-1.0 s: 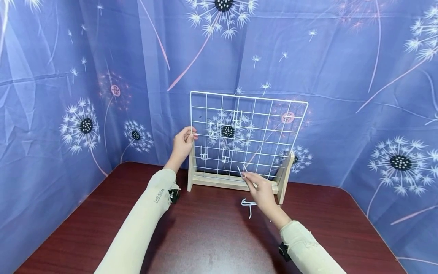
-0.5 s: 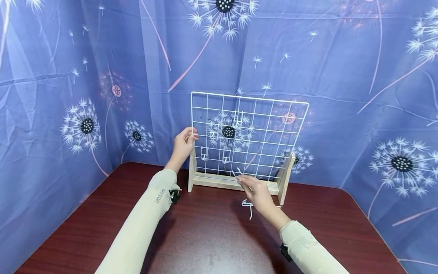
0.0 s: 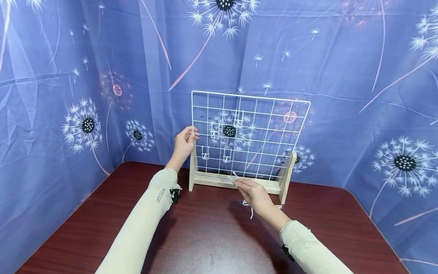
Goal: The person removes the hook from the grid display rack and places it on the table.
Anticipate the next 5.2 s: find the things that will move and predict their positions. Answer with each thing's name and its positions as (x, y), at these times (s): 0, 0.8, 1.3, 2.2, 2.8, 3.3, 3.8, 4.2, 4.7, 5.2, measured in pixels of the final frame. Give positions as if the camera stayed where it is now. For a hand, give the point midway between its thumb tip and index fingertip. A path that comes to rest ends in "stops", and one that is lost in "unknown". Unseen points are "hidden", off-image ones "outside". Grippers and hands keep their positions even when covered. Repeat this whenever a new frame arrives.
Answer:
white metal hook: (235, 180) (229, 188) (227, 193) (226, 196) (224, 198) (224, 199) (224, 200) stops
right hand: (238, 185) (232, 194) (231, 200) (230, 203) (228, 207) (226, 210) (227, 212) (227, 212) (229, 201) (236, 180)

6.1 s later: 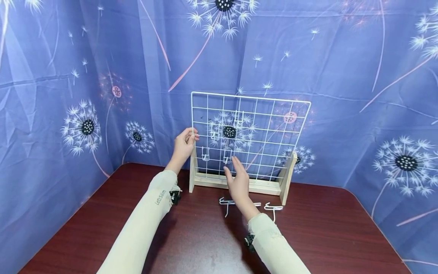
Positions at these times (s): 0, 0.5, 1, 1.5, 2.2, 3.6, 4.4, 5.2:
white metal hook: (227, 158) (227, 158) (226, 158) (228, 156) (230, 154) (236, 157) (228, 160) (220, 165)
right hand: (231, 162) (229, 160) (229, 159) (228, 158) (231, 156) (237, 163) (231, 165) (223, 171)

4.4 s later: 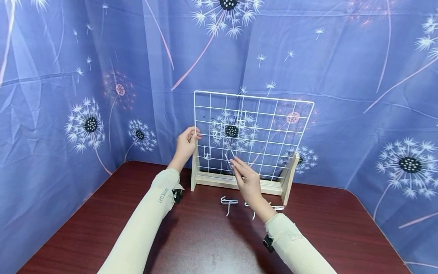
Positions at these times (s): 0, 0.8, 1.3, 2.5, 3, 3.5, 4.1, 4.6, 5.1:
white metal hook: (231, 160) (222, 165) (217, 168) (208, 179) (207, 185) (205, 190) (206, 193) (205, 195) (204, 197)
right hand: (234, 165) (225, 170) (220, 174) (212, 186) (210, 192) (210, 196) (209, 199) (208, 203) (207, 206)

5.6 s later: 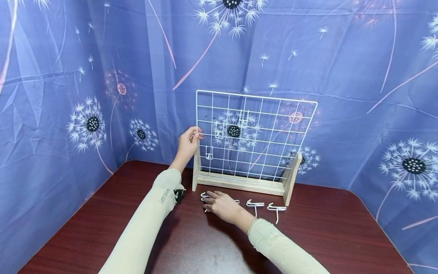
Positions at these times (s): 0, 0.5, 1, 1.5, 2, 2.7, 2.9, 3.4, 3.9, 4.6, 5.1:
right hand: (209, 208) (209, 209) (209, 208) (212, 201) (220, 187) (230, 164) (231, 157) (233, 146) (242, 126) (245, 120) (243, 121)

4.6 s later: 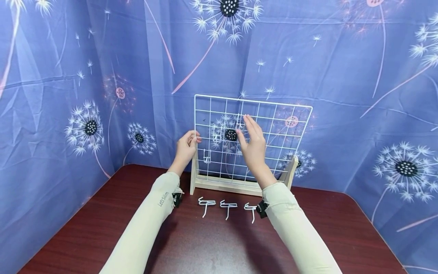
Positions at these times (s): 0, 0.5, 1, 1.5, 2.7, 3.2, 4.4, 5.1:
white metal hook: (241, 124) (242, 123) (242, 122) (241, 120) (247, 133) (253, 144) (265, 170) (268, 186)
right hand: (243, 123) (241, 125) (241, 124) (241, 122) (248, 137) (254, 149) (267, 178) (270, 196)

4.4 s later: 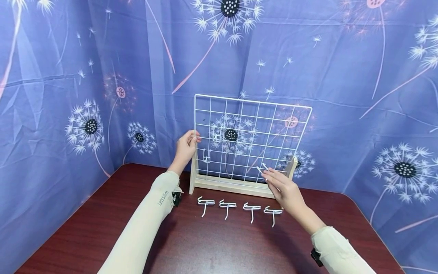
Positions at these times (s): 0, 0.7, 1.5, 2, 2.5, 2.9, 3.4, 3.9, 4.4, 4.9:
white metal hook: (264, 170) (267, 186) (262, 204) (260, 213) (260, 215) (259, 217) (260, 218) (259, 219) stops
right hand: (266, 178) (270, 196) (268, 215) (268, 224) (268, 227) (267, 228) (268, 230) (267, 231) stops

